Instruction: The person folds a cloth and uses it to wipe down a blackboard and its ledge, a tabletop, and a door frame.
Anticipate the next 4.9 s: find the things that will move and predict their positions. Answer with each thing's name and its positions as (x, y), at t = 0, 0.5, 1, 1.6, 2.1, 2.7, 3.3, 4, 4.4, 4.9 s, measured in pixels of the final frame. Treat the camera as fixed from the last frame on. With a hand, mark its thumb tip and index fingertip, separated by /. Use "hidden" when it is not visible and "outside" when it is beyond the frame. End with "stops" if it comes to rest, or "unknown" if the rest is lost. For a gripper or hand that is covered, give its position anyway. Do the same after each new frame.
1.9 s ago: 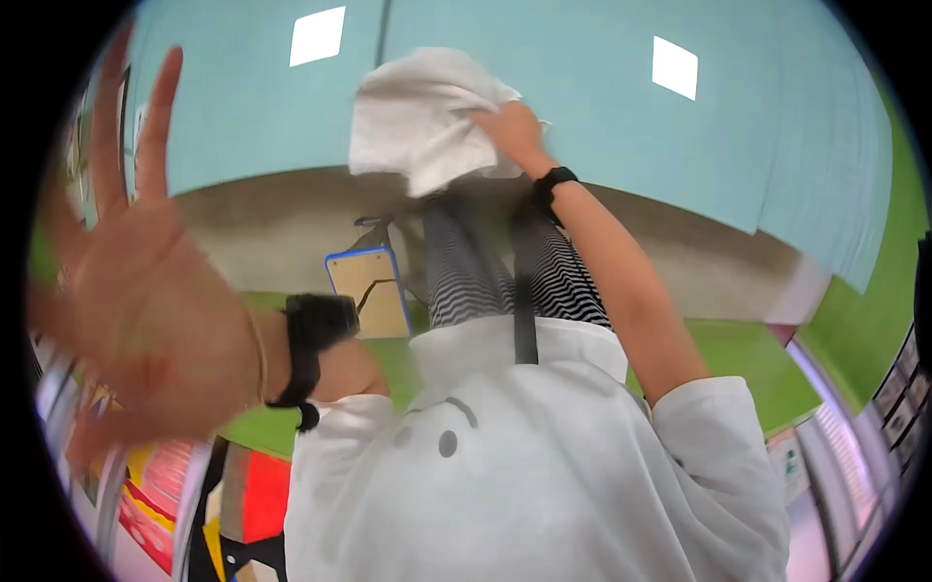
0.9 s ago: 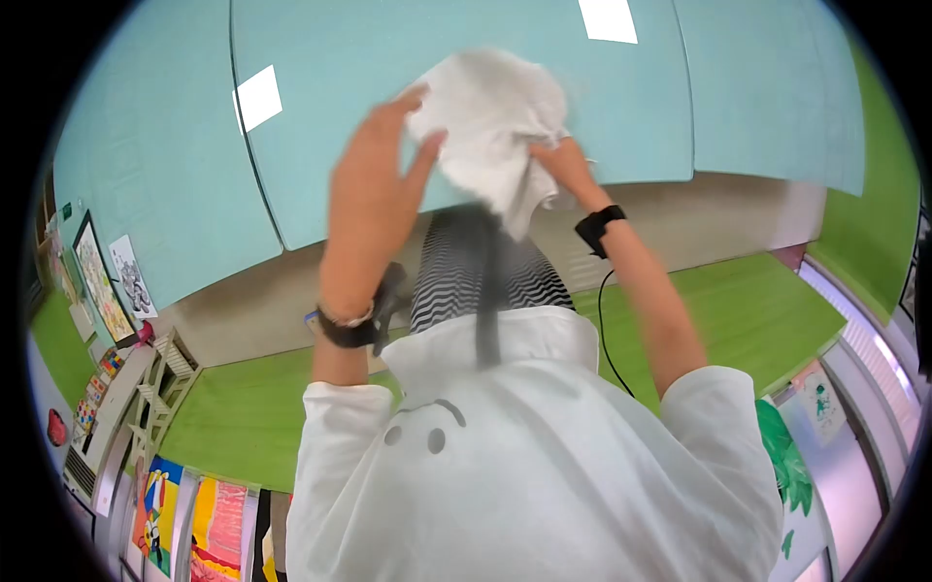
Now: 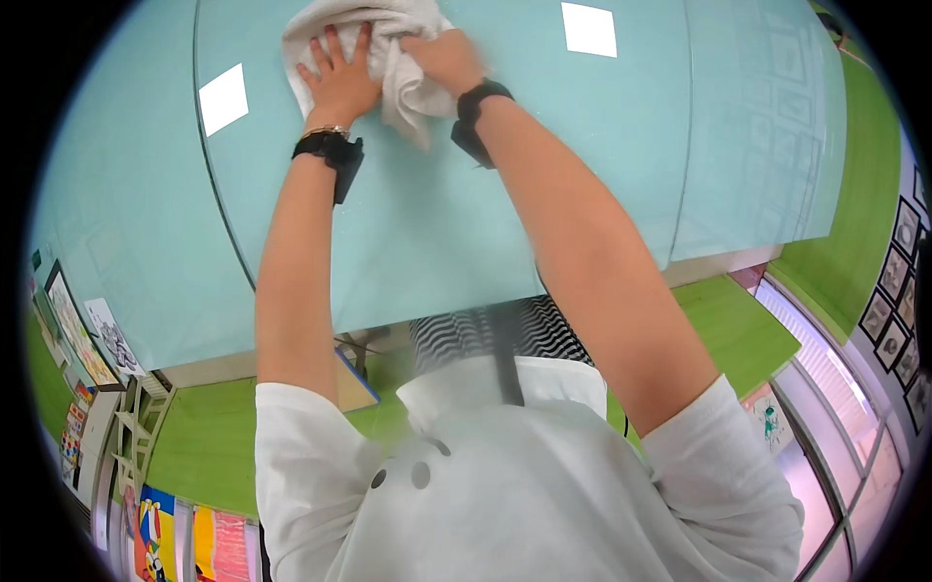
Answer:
white cloth towel: (382, 55) (538, 116) (722, 212) (645, 175) (332, 173) (347, 177) (577, 264) (694, 159) (714, 115) (725, 96)
left hand: (385, 67)/(370, 21) (525, 131)/(498, 90) (720, 219)/(730, 193) (633, 178)/(643, 149) (313, 179)/(290, 156) (319, 166)/(291, 142) (534, 281)/(554, 247) (675, 190)/(693, 153) (701, 141)/(716, 107) (719, 110)/(724, 83)
right hand: (403, 46)/(423, 49) (580, 122)/(582, 114) (729, 227)/(724, 231) (631, 202)/(625, 194) (352, 150)/(362, 136) (352, 169)/(374, 159) (588, 299)/(589, 292) (703, 180)/(695, 180) (727, 123)/(717, 119) (741, 96)/(731, 90)

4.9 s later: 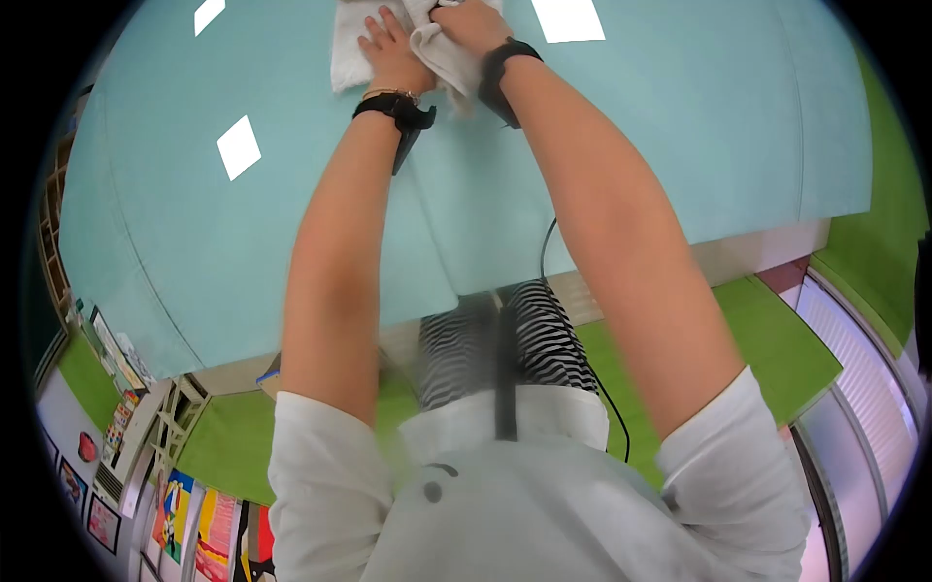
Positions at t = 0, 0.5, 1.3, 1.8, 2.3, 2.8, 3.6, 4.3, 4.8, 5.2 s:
white cloth towel: (422, 36) (441, 167) (557, 302) (719, 193) (739, 207) (746, 208) (745, 214) (769, 157) (712, 26) (689, 0)
left hand: (433, 61)/(416, 20) (454, 217)/(434, 184) (539, 569)/(541, 537) outside outside outside unknown
right hand: (431, 18)/(445, 17) (462, 185)/(468, 157) (605, 309)/(612, 284) (739, 220)/(727, 216) (757, 234)/(744, 224) (758, 237)/(743, 228) (767, 241)/(756, 229) (779, 173)/(769, 174) (730, 51)/(721, 56) (705, 27)/(703, 37)

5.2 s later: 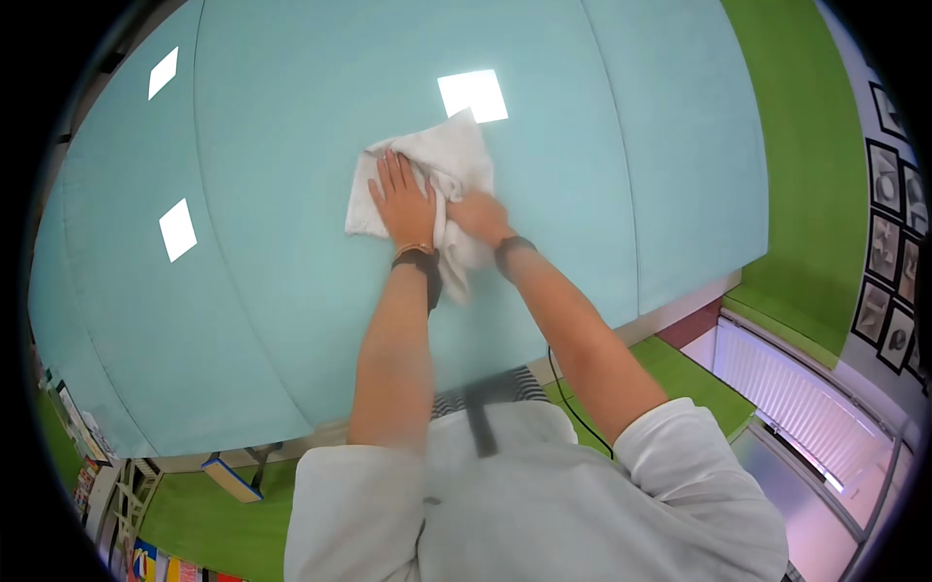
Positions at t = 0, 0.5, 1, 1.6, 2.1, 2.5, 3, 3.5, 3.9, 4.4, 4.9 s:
white cloth towel: (431, 178) (435, 187) (511, 307) (549, 354) (605, 392) (543, 332) (525, 345) (491, 262) (483, 236) (493, 263) (605, 303)
left hand: (426, 181)/(400, 154) (427, 185)/(403, 160) (493, 327)/(469, 307) (487, 358)/(464, 348) (502, 428)/(490, 385) (445, 372)/(415, 356) (493, 350)/(486, 374) (480, 247)/(460, 283) (480, 212)/(450, 244) (480, 242)/(457, 268) (590, 283)/(566, 307)
right hand: (448, 206)/(460, 206) (448, 208)/(461, 211) (549, 311)/(557, 301) (614, 370)/(604, 352) (686, 352)/(689, 330) (629, 352)/(623, 346) (567, 343)/(571, 362) (527, 237)/(527, 271) (515, 217)/(521, 255) (531, 238)/(523, 270) (628, 310)/(614, 336)

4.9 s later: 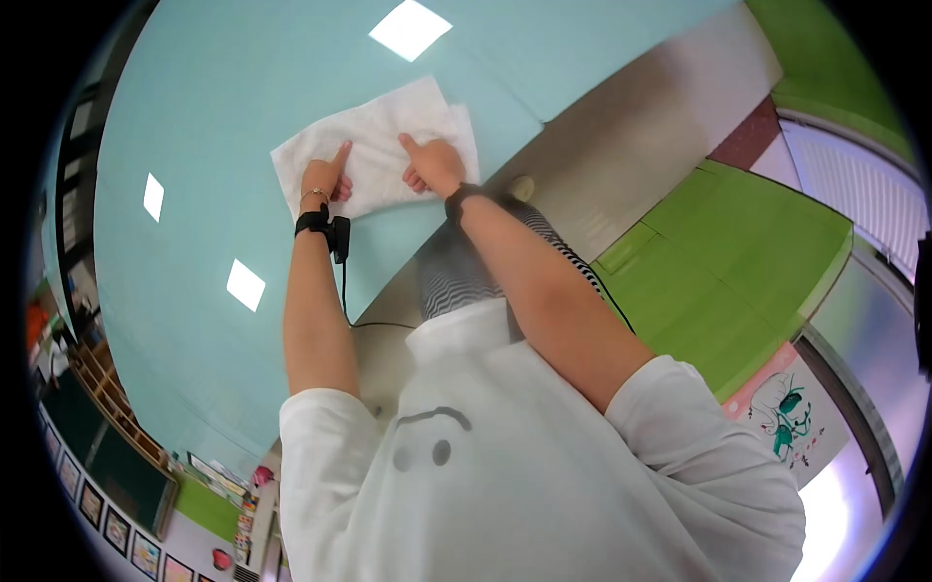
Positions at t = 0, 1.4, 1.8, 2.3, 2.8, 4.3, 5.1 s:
white cloth towel: (376, 148) outside outside outside outside outside outside
left hand: (350, 142)/(344, 183) outside unknown
right hand: (404, 136)/(412, 177) outside unknown

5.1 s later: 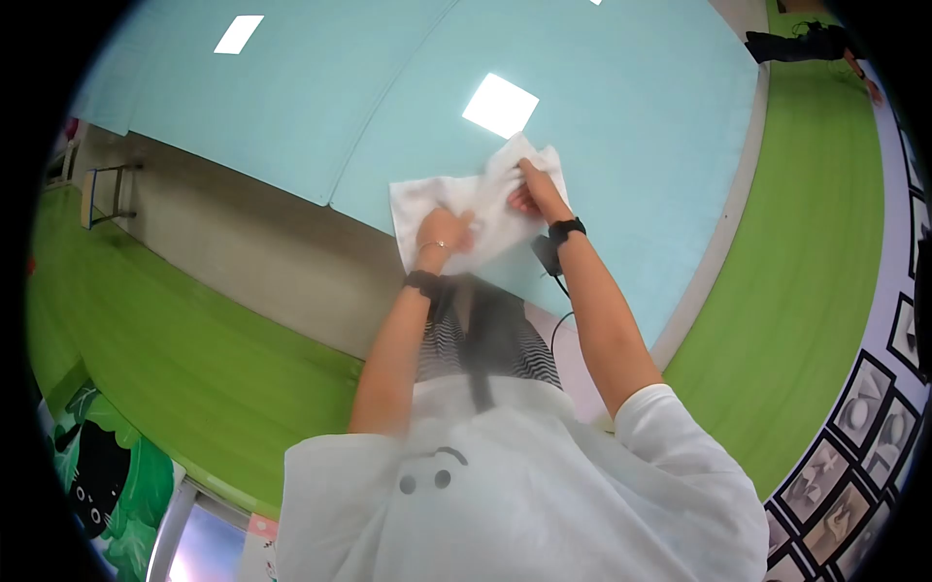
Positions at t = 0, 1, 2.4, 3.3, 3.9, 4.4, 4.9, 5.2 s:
white cloth towel: (481, 207) (590, 301) (672, 209) (640, 266) (596, 301) (565, 326) (599, 414) (609, 461)
left hand: (472, 215)/(466, 238) (586, 297)/(570, 315) (672, 198)/(661, 207) (646, 267)/(626, 279) (601, 299)/(579, 306) (575, 323)/(558, 309) (587, 420)/(589, 413) (606, 469)/(609, 459)
right hand: (524, 160)/(514, 184) (621, 306)/(602, 322) (690, 221)/(679, 235) (653, 262)/(640, 277) (613, 294)/(592, 310) (568, 354)/(544, 360) (597, 424)/(578, 423) (600, 467)/(587, 462)

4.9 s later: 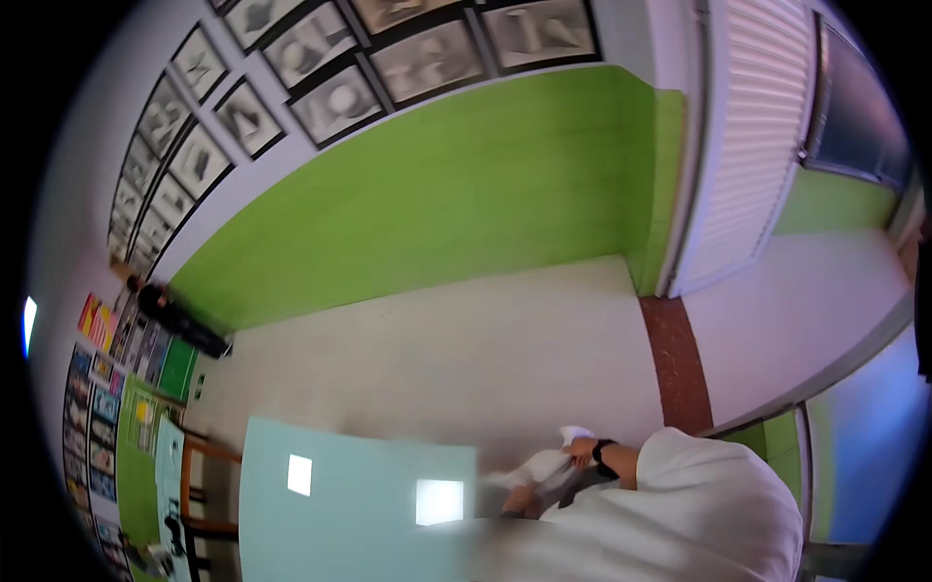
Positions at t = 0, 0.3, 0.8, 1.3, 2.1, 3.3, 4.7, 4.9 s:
white cloth towel: (539, 469) (591, 404) (714, 288) (825, 283) (883, 332) (894, 338) hidden hidden
left hand: (539, 495)/(536, 491) (587, 429)/(579, 425) (685, 291)/(678, 295) (810, 253)/(811, 259) (873, 330)/(878, 348) (874, 344)/(888, 357) unknown
right hand: (558, 451)/(571, 464) (613, 390)/(618, 405) (741, 300)/(739, 306) (821, 299)/(837, 299) (878, 321)/(881, 352) (897, 315)/(901, 336) unknown

